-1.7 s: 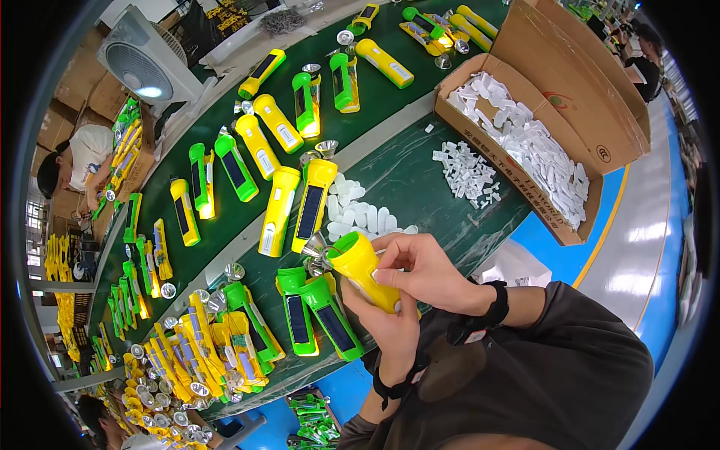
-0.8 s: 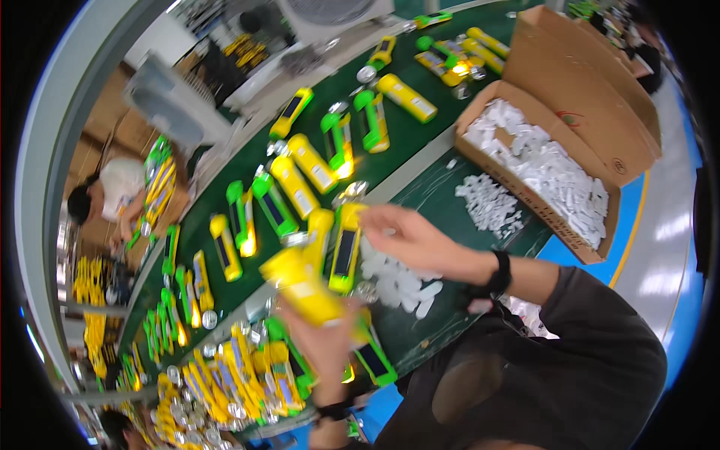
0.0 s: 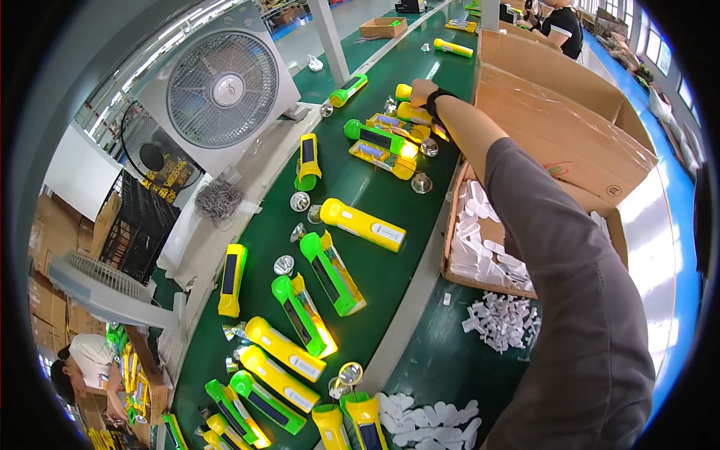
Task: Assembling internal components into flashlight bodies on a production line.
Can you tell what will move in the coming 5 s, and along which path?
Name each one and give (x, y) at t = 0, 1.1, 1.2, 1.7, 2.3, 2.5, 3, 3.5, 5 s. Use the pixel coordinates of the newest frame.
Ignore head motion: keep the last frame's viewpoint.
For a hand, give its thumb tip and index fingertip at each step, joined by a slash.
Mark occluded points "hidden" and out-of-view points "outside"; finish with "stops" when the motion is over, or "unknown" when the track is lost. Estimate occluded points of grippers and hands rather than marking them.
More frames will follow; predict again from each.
yellow half shell with battery: (402, 127) (402, 127) (401, 132) (376, 117) outside outside hidden hidden hidden
green-topped solar flashlight: (379, 138) (379, 138) (379, 138) (379, 138) (379, 138) (379, 138) (379, 138) (374, 138) (445, 368)
left hand: (222, 446)/(207, 441) outside outside outside outside/(342, 442) outside outside unknown
right hand: (409, 107)/(415, 96) (368, 153)/(375, 130) (370, 151)/(383, 136) (353, 112)/(363, 117) (297, 424)/(301, 411) (342, 440)/(323, 419) (370, 137)/(374, 127) (368, 146)/(384, 128) (391, 164)/(389, 146)

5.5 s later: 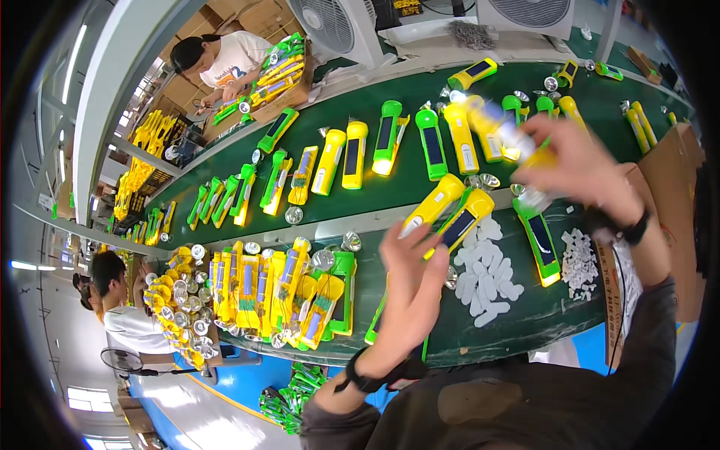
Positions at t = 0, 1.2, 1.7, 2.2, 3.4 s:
green-topped solar flashlight: (539, 240) (553, 243) (467, 287) (486, 268) (458, 298)
yellow half shell with battery: (503, 132) (234, 277) hidden hidden hidden
left hand: (440, 256)/(404, 221) (241, 283)/(204, 278) (449, 290)/(472, 264) (466, 282)/(480, 254) (461, 313)/(462, 261)
right hand: (530, 174)/(529, 140) (554, 271)/(567, 229) (485, 321)/(500, 287) (520, 281)/(512, 263) (507, 305)/(483, 294)

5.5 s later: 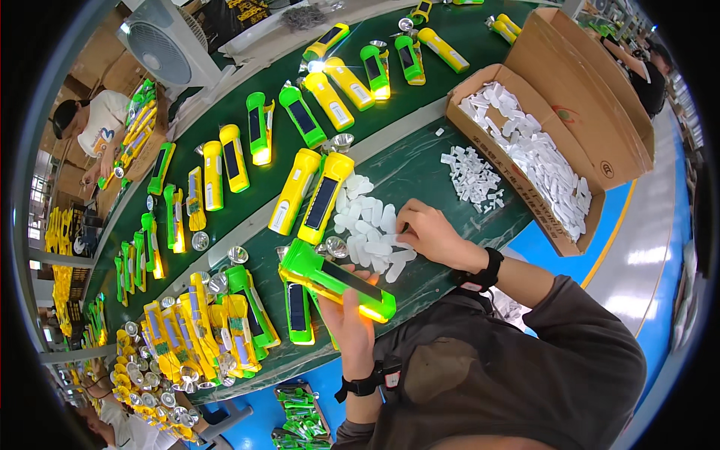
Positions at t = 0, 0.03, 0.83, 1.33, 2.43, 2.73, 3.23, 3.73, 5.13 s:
green-topped solar flashlight: (338, 282) (338, 282) (338, 250) (343, 248) (403, 283) (406, 291) (392, 287) (384, 286) (353, 258)
left hand: (349, 286)/(332, 264) (350, 285)/(333, 264) (396, 255)/(340, 241) (351, 268)/(341, 242) (423, 301)/(419, 274) (421, 304)/(422, 285) (402, 304)/(391, 269) (404, 300)/(387, 266) (400, 266)/(335, 253)
right hand: (404, 241)/(403, 229) (403, 240)/(403, 229) (357, 267)/(363, 260) (363, 272)/(365, 259) (408, 259)/(392, 254) (411, 252)/(411, 239) (468, 202)/(466, 195) (438, 197)/(439, 196) (369, 265)/(369, 265)

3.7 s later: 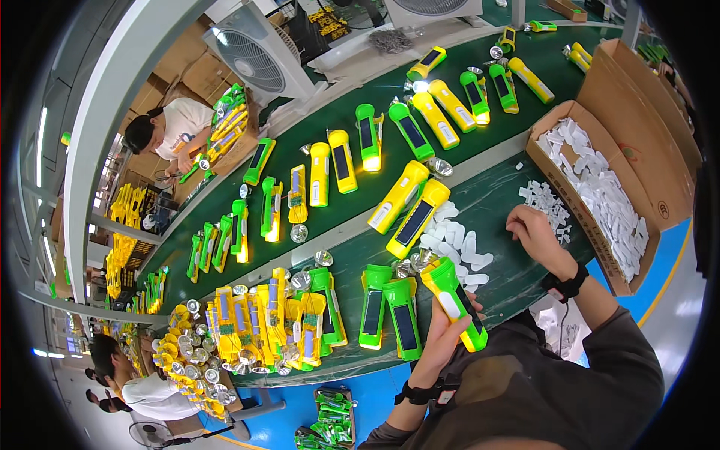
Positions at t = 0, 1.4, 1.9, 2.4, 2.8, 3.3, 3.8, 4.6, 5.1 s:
green-topped solar flashlight: (454, 304) (434, 274) (441, 278) (447, 274) (475, 271) (425, 93) (396, 67) (393, 79) (393, 79)
yellow-topped solar flashlight: (426, 63) (426, 63) (426, 63) (426, 63) (426, 63) (426, 63) (426, 63) (439, 42) (476, 112)
left hand: (469, 319)/(459, 286) (471, 287)/(417, 268) (466, 288)/(427, 267) (475, 294)/(426, 271) (466, 291)/(450, 266) (391, 329)/(377, 311) (347, 340)/(336, 331) (358, 311)/(342, 300) (398, 237)/(407, 209)
right hand: (512, 227)/(512, 227) (447, 282)/(447, 282) (443, 285)/(437, 254) (458, 278)/(447, 247) (488, 295)/(474, 257) (421, 108)/(414, 87) (388, 78)/(387, 69) (440, 61)/(437, 58) (437, 191)/(428, 146)

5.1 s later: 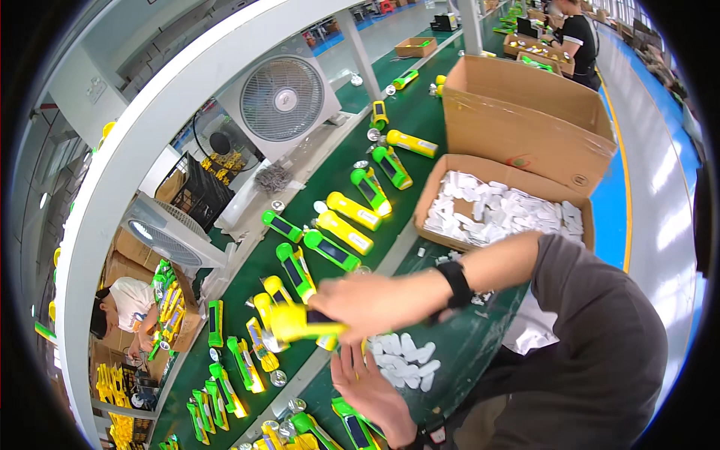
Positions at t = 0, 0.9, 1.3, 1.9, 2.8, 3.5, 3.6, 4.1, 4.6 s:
yellow-topped solar flashlight: (312, 322) (365, 386) (380, 397) (389, 403) (385, 392) (379, 380) (379, 382) (369, 426) (384, 396)
left hand: (336, 381)/(335, 353) (356, 405)/(350, 365) (380, 391)/(364, 362) (369, 405)/(377, 365) (365, 390)/(373, 359) (377, 389)/(368, 362) (384, 389)/(368, 366) (383, 428)/(357, 409) (405, 389)/(377, 383)
right hand: (347, 335)/(322, 304) (414, 381)/(389, 364) (421, 409)/(395, 394) (415, 330)/(422, 371) (428, 399)/(401, 384) (425, 379)/(404, 365) (423, 385)/(402, 370) (431, 352)/(418, 346) (406, 371)/(385, 355)

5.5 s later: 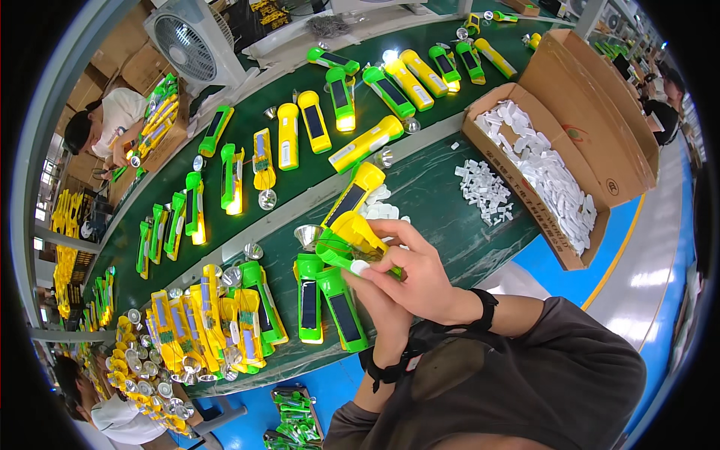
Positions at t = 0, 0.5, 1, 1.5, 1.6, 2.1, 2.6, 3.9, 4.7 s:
yellow-topped solar flashlight: (358, 246) (366, 250) (377, 271) (411, 295) (405, 293) (380, 270) (371, 253) hidden hidden
left hand: (391, 258)/(352, 239) (352, 257)/(357, 230) (401, 276)/(380, 249) (420, 310)/(414, 273) (415, 310)/(410, 275) (408, 280)/(369, 257) (405, 274)/(354, 252) (166, 230)/(138, 221) (224, 158)/(214, 150)
right hand: (371, 274)/(378, 270) (396, 278)/(389, 243) (418, 263)/(411, 238) (465, 212)/(464, 199) (470, 209)/(468, 200) (464, 208)/(464, 200) (388, 264)/(389, 264) (472, 26)/(477, 27) (459, 23)/(464, 25)

